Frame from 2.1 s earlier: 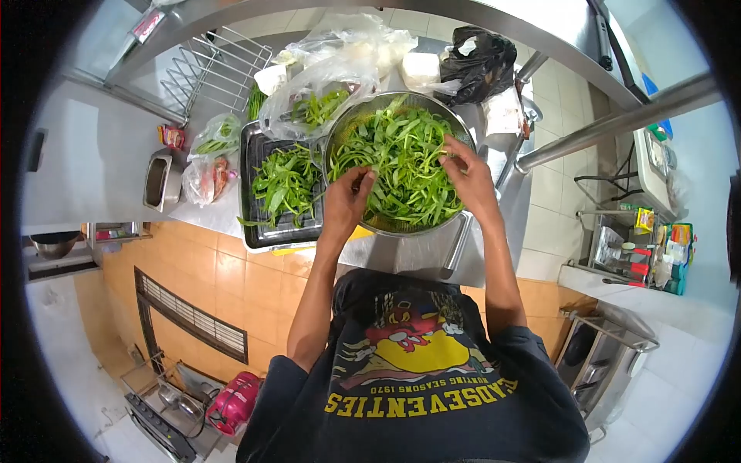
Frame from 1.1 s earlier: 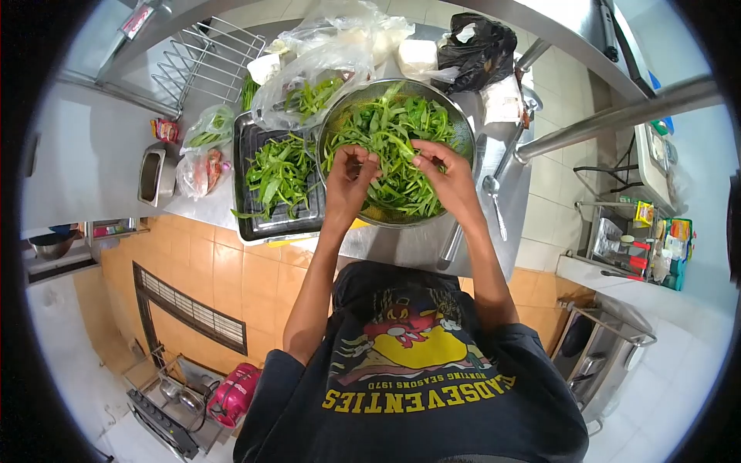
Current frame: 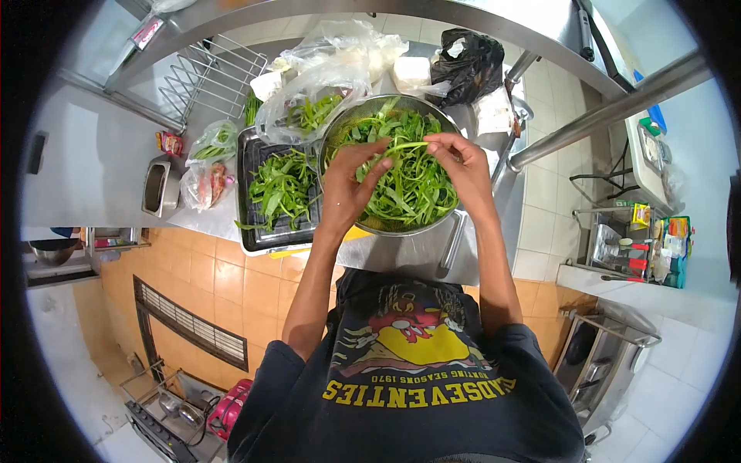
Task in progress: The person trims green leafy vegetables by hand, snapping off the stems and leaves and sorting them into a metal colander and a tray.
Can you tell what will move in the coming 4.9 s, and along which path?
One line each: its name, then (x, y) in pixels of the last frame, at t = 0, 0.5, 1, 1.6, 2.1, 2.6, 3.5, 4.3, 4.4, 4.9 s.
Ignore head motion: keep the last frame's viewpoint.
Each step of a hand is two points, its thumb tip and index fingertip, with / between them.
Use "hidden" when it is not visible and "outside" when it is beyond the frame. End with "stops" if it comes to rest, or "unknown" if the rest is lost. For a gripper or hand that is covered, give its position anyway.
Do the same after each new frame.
long green vegetable stalk: (408, 145) (398, 140) (407, 133) (399, 146) (415, 132) (397, 136) (418, 138) (442, 151) stops
left hand: (386, 160)/(384, 143) (391, 149)/(388, 140) (403, 157)/(402, 144) (401, 157)/(396, 149) (385, 147)/(383, 141) (405, 158)/(401, 150) (315, 91)/(311, 83) (416, 167)/(418, 164) (416, 171)/(419, 168) (404, 170)/(407, 160)
right hand: (432, 148)/(427, 141) (420, 148)/(414, 135) (413, 153)/(411, 150) (415, 160)/(407, 152) (427, 151)/(421, 140) (416, 157)/(411, 145) (437, 154)/(434, 138) (448, 141)/(446, 124) (450, 141)/(448, 123) (459, 140)/(456, 127)

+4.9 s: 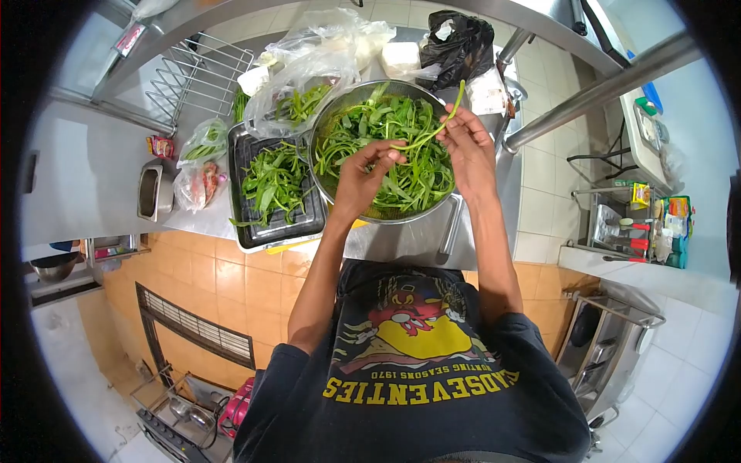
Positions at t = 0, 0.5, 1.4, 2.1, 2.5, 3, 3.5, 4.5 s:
long green vegetable stalk: (438, 130) (429, 132) (412, 141) (410, 146) (423, 168) (435, 165) stops
short green stem piece: hidden hidden hidden hidden (380, 168) (344, 136) (284, 91) hidden
left hand: (396, 155)/(399, 145) (401, 156)/(394, 149) (394, 144)/(405, 149) (403, 152)/(403, 151) (372, 141)/(385, 139) (325, 117)/(338, 111) (291, 86)/(288, 76) (286, 121)/(291, 116)
right hand: (451, 122)/(447, 108) (442, 126)/(440, 112) (424, 152)/(421, 143) (414, 153)/(410, 148) (422, 144)/(415, 143) (432, 142)/(427, 138) stops

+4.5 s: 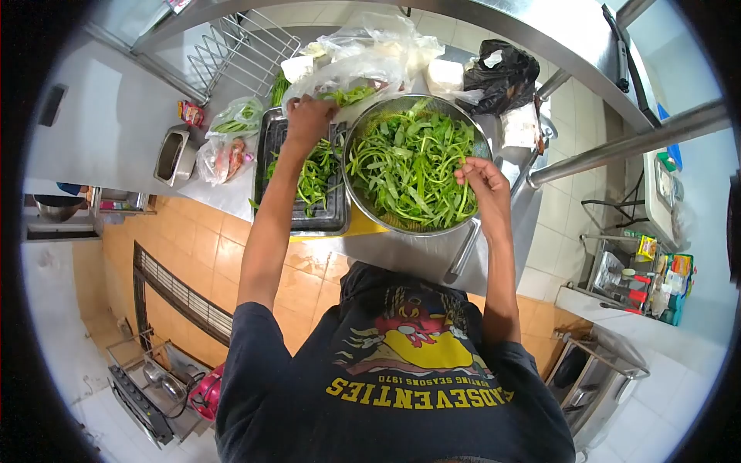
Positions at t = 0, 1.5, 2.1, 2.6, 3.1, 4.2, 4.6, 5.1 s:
long green vegetable stalk: (464, 188) (433, 156) (434, 159) (436, 160) (434, 170) (442, 171) (443, 162) (433, 173)
left hand: (326, 115)/(332, 111) (412, 156)/(407, 145) (408, 160)/(411, 147) (424, 169)/(424, 157) (427, 175)/(427, 166) (373, 154)/(371, 142) (426, 173)/(428, 168) (426, 179)/(422, 168)
right hand: (467, 167)/(462, 161) (448, 170)/(447, 163) (454, 167)/(455, 162) (450, 167)/(451, 159) (442, 175)/(443, 169) (462, 160)/(463, 154) (460, 167)/(461, 158) (440, 179)/(441, 171)

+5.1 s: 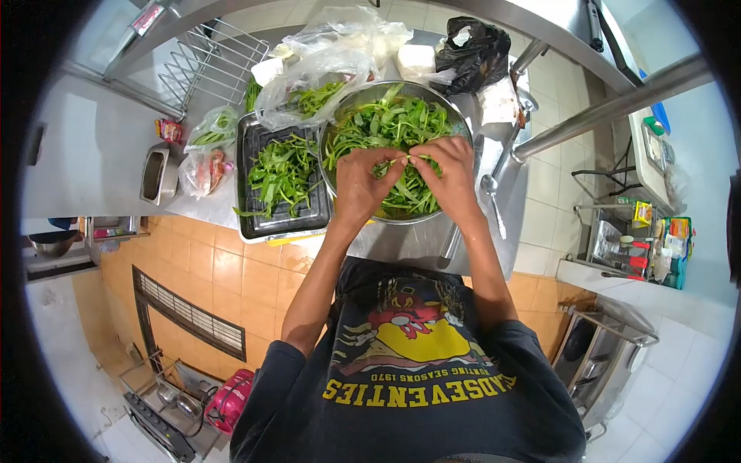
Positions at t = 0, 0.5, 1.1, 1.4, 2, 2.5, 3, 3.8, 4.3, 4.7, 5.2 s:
long green vegetable stalk: (409, 157) (414, 160) (431, 157) (422, 150) (434, 157) hidden hidden hidden hidden hidden hidden
leafy green vegetable sprig: hidden hidden hidden hidden hidden (419, 163) (416, 111) (374, 101) (378, 113) (374, 121) (397, 134)
left hand: (402, 164)/(397, 154) (400, 157)/(401, 157) (291, 158)/(284, 148) (374, 158)/(371, 148) (303, 164)/(298, 155) (334, 164)/(332, 151) (388, 145)/(393, 139) (348, 92)/(363, 90) (360, 111)/(376, 112) (386, 135)/(387, 134) (402, 144)/(402, 140)
right hand: (417, 162)/(417, 154) (417, 160)/(420, 153) (431, 151)/(433, 145) (425, 150)/(425, 144) (440, 155)/(438, 149) (422, 169)/(419, 159) (444, 134)/(441, 124) (418, 155)/(420, 144) (432, 139)/(432, 118) (440, 135)/(436, 129) (418, 156)/(423, 145)

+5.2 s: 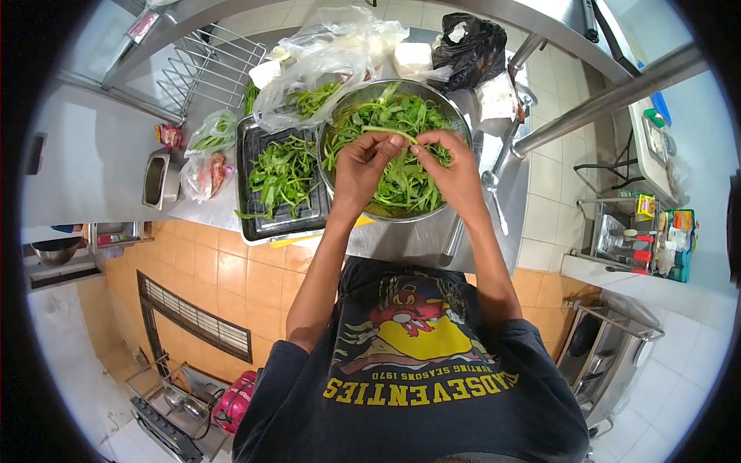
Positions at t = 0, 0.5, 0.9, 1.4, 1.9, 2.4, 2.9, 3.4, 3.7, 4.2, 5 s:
leafy green vegetable sprig: (394, 132) (401, 137) (398, 144) (407, 151) (407, 156) (426, 141) (424, 140) (408, 133) (412, 134) (398, 136) (404, 147)
left hand: (399, 142)/(399, 139) (374, 133)/(369, 128) (380, 143)/(365, 126) (399, 160)/(396, 150) (402, 164)/(400, 153) (326, 139)/(333, 136) (302, 150)/(295, 138) (389, 141)/(386, 132) (365, 128)/(371, 128) (377, 138)/(379, 136) (398, 159)/(395, 147)
right hand: (415, 153)/(420, 143) (425, 148)/(425, 139) (417, 154)/(418, 145) (417, 158)/(417, 150) (414, 160)/(415, 151) (436, 147)/(434, 137) (437, 141)/(436, 126) (421, 142)/(424, 125) (429, 139)/(432, 127) (413, 146)/(415, 136) (415, 155)/(416, 147)

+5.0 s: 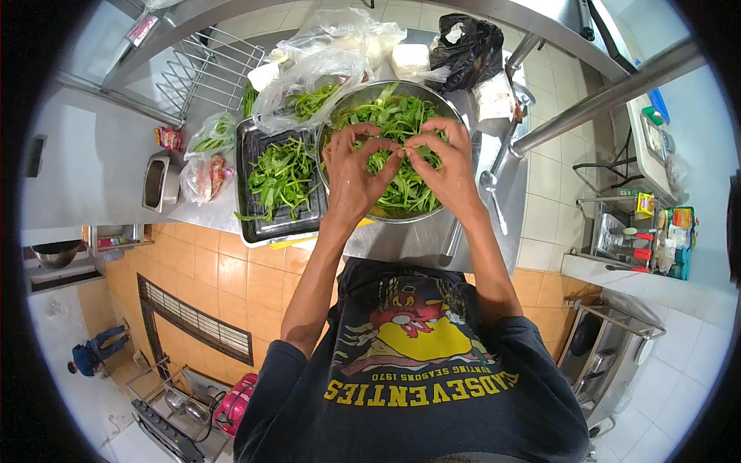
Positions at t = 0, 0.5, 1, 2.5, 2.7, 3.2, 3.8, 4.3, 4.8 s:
leafy green vegetable sprig: (402, 147) (408, 139) (434, 141) (400, 158) (401, 156) (406, 155) hidden hidden hidden
left hand: (396, 159)/(393, 148) (388, 149)/(392, 147) (276, 142)/(283, 136) (395, 156)/(393, 145) (396, 160)/(396, 145) (397, 157)/(398, 143) (381, 156)/(378, 148) (275, 178)/(268, 161) (265, 163)/(256, 144)
right hand: (413, 155)/(414, 148) (413, 153)/(414, 145) (441, 142)/(440, 134) (408, 156)/(408, 153) (411, 155)/(411, 149) (415, 148)/(413, 142) (411, 151)/(405, 137) (436, 155)/(429, 146) (441, 157)/(434, 149)

